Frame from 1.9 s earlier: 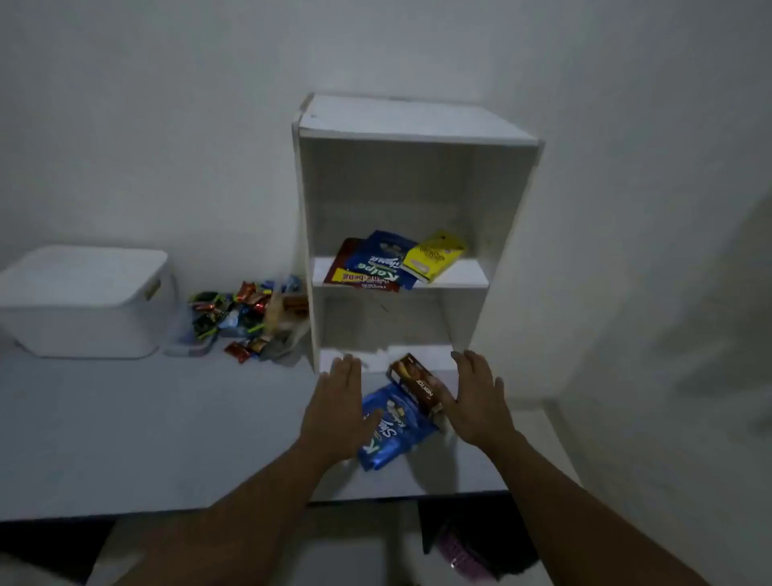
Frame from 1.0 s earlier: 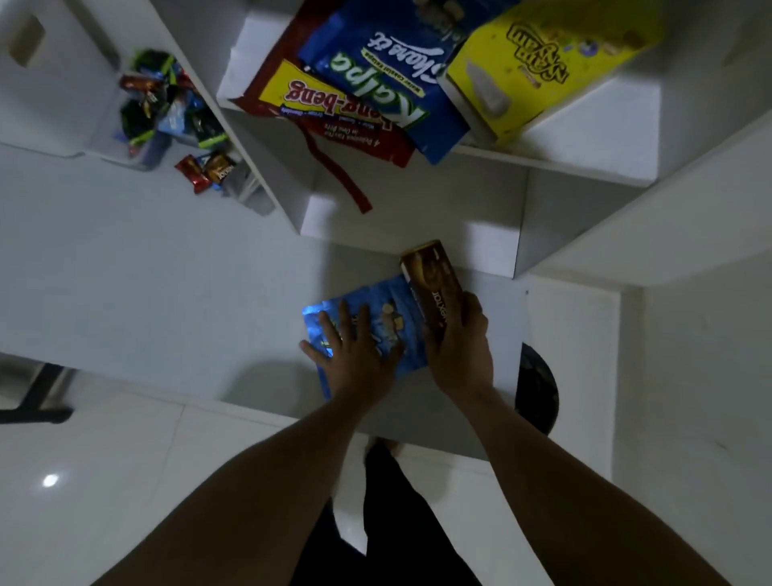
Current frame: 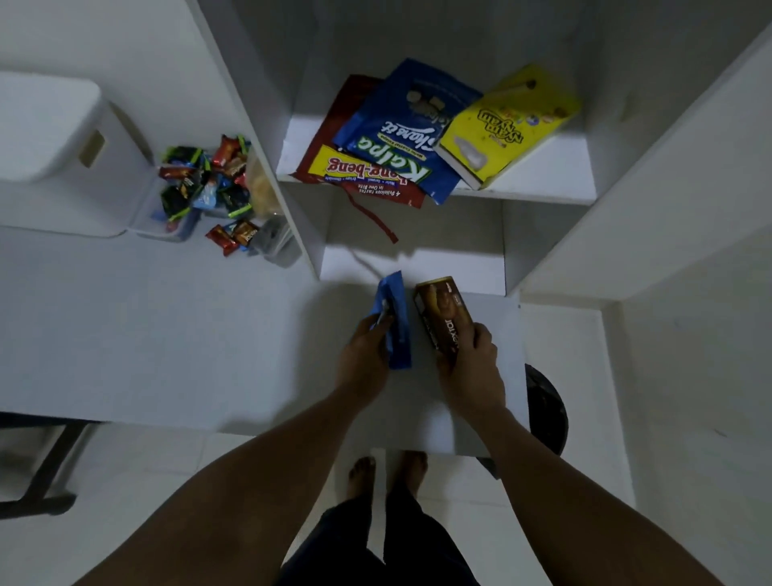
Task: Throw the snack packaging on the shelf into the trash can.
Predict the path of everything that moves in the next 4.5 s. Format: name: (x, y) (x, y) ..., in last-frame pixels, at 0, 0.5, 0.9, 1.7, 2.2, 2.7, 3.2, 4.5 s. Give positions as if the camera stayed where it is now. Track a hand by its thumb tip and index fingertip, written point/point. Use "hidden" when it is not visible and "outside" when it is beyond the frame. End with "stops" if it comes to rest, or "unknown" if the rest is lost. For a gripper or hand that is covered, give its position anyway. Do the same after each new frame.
light blue snack pouch: (393, 319) (451, 327) (530, 349) (555, 449) (519, 431) (515, 419) (515, 419) hidden
brown snack box: (444, 318) (514, 346) (583, 389) (564, 459) (539, 433) (495, 400) (495, 400) hidden
dark blue and red snack pouches: (388, 135) (388, 135) (388, 135) (388, 135) (388, 135) (388, 135) (388, 135) (404, 142)
yellow snack box: (507, 126) (507, 126) (507, 126) (507, 126) (507, 126) (507, 126) (507, 126) (512, 102)
left hand: (381, 342)/(390, 309) (458, 366)/(439, 325) (535, 394)/(526, 348) (587, 477)/(565, 446) (541, 438)/(516, 412) (555, 427)/(522, 404) (606, 335)/(577, 312) (443, 169)/(397, 133)
right hand: (443, 353)/(458, 320) (508, 386)/(538, 355) (588, 428)/(621, 403) (623, 461)/(614, 459) (576, 421)/(574, 434) (586, 421)/(586, 423) (631, 330)/(620, 322) (449, 120)/(488, 115)

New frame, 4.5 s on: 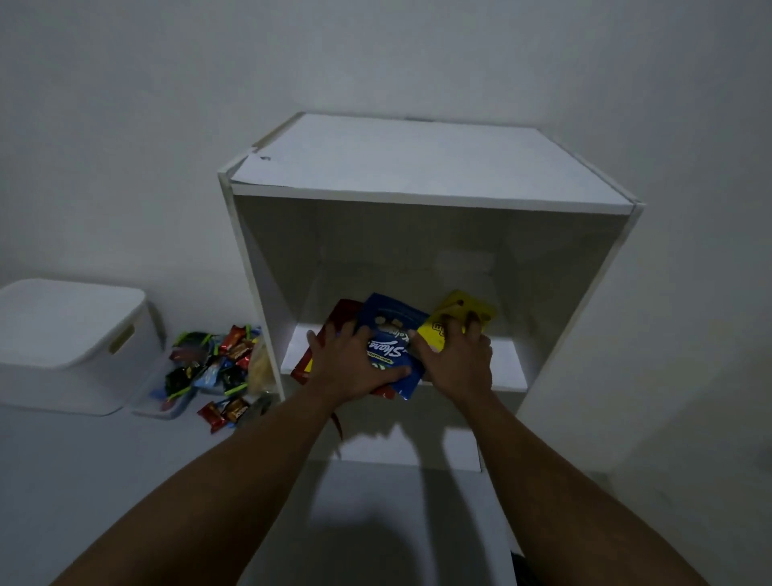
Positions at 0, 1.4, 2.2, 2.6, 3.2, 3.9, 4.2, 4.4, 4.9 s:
dark blue and red snack pouches: (380, 344) (387, 356) (374, 319) (379, 315) (373, 319) (401, 397) (508, 557) outside outside
yellow snack box: (455, 319) (451, 320) (452, 323) (453, 321) (457, 328) (488, 379) (598, 542) outside outside
left hand: (409, 366)/(375, 336) (360, 367)/(373, 335) (359, 324)/(358, 298) (356, 320)/(361, 282) (384, 332)/(374, 308) (416, 422)/(391, 374) outside/(491, 519) outside outside
right hand: (412, 332)/(440, 325) (445, 314)/(447, 316) (427, 327)/(442, 322) (416, 343)/(445, 329) (429, 354)/(442, 335) (474, 417)/(490, 373) outside/(595, 538) outside outside

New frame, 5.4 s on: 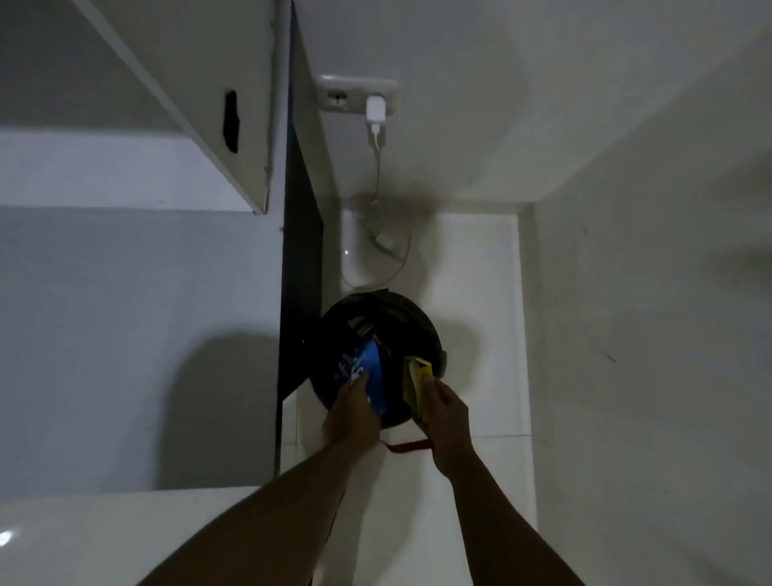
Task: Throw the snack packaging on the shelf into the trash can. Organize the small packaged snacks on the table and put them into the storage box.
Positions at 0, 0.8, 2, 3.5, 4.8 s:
dark blue and red snack pouches: (367, 375) (398, 350) hidden hidden hidden
left hand: (373, 407)/(363, 368) (398, 370)/(393, 355) unknown
right hand: (420, 378)/(411, 380) (454, 368)/(451, 371) unknown

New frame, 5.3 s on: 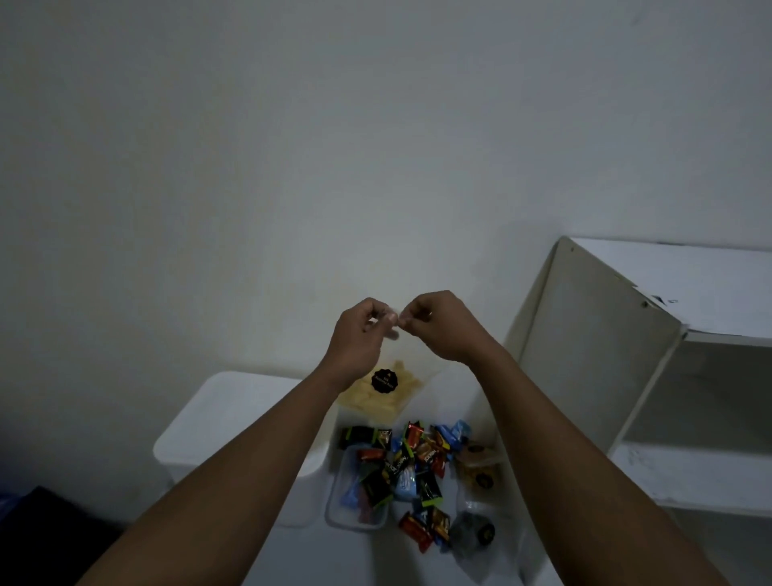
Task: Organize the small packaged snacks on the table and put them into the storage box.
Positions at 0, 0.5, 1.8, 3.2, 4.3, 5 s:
clear bag of yellow snacks: (385, 378) (382, 377) (377, 375) (385, 372) (380, 384) (414, 503)
left hand: (390, 314)/(394, 320) (377, 315)/(381, 320) (387, 322)/(383, 322) (387, 319)/(388, 321) (374, 322)/(379, 325) (414, 441)/(404, 444)
right hand: (399, 317)/(402, 323) (403, 326)/(407, 334) (401, 319)/(403, 329) (395, 322)/(401, 328) (424, 353)/(457, 369) (424, 462)/(421, 477)

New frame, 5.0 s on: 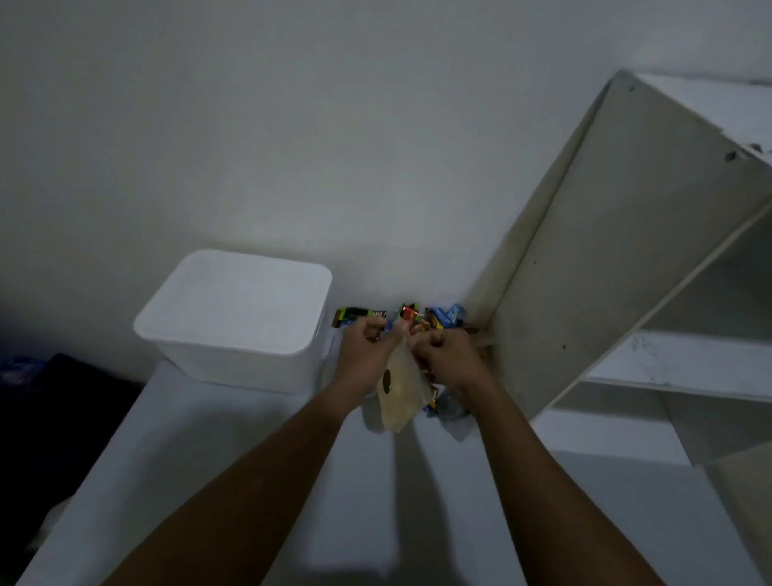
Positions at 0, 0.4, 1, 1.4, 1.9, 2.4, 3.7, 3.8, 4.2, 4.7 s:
clear bag of yellow snacks: (399, 384) (401, 447) (405, 448) (406, 441) (380, 465) (325, 475) (319, 463) stops
clear bag of dark snacks: (456, 411) (456, 411) (456, 411) (456, 411) (456, 411) (456, 411) (469, 415) (460, 426) (414, 389) (353, 313)
left hand: (404, 324)/(393, 327) (395, 422)/(397, 424) (406, 444)/(404, 417) (409, 440)/(390, 404) (362, 408)/(335, 406) (329, 497)/(307, 474) (471, 419)/(468, 402) (463, 419)/(460, 398) (418, 375)/(409, 345) (315, 245)/(328, 246)
right hand: (414, 345)/(410, 359) (412, 425)/(402, 425) (414, 442)/(409, 431) (429, 446)/(420, 434) (394, 456)/(393, 444) (344, 489)/(361, 457) (487, 417)/(480, 422) (481, 415)/(475, 422) (446, 373)/(453, 388) (379, 221)/(380, 240)

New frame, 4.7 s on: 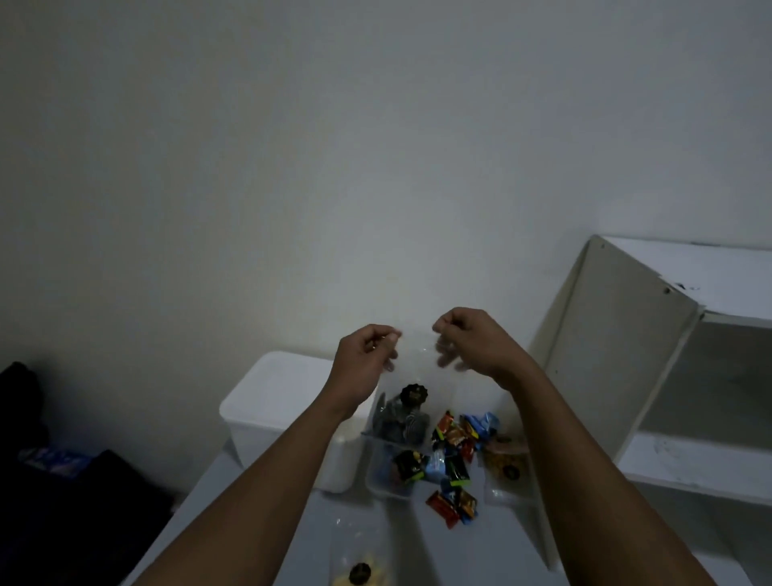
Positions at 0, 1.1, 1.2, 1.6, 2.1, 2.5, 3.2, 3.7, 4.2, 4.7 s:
clear bag of dark snacks: (408, 398) (385, 358) (381, 359) (379, 368) (389, 362) (397, 351) (383, 366) (388, 360) (399, 385) (391, 429)
left hand: (391, 338)/(400, 340) (391, 294)/(395, 300) (388, 294)/(394, 300) (393, 300)/(392, 304) (394, 290)/(391, 301) (378, 280)/(386, 283) (390, 292)/(395, 301) (378, 285)/(380, 294) (389, 327)/(391, 332) (385, 373)/(380, 359)
right hand: (437, 323)/(436, 336) (404, 298)/(407, 308) (402, 298)/(406, 306) (403, 308)/(407, 314) (432, 307)/(428, 318) (449, 298)/(447, 308) (395, 297)/(398, 310) (434, 318)/(452, 338) (406, 346)/(402, 355) (400, 379)/(393, 390)

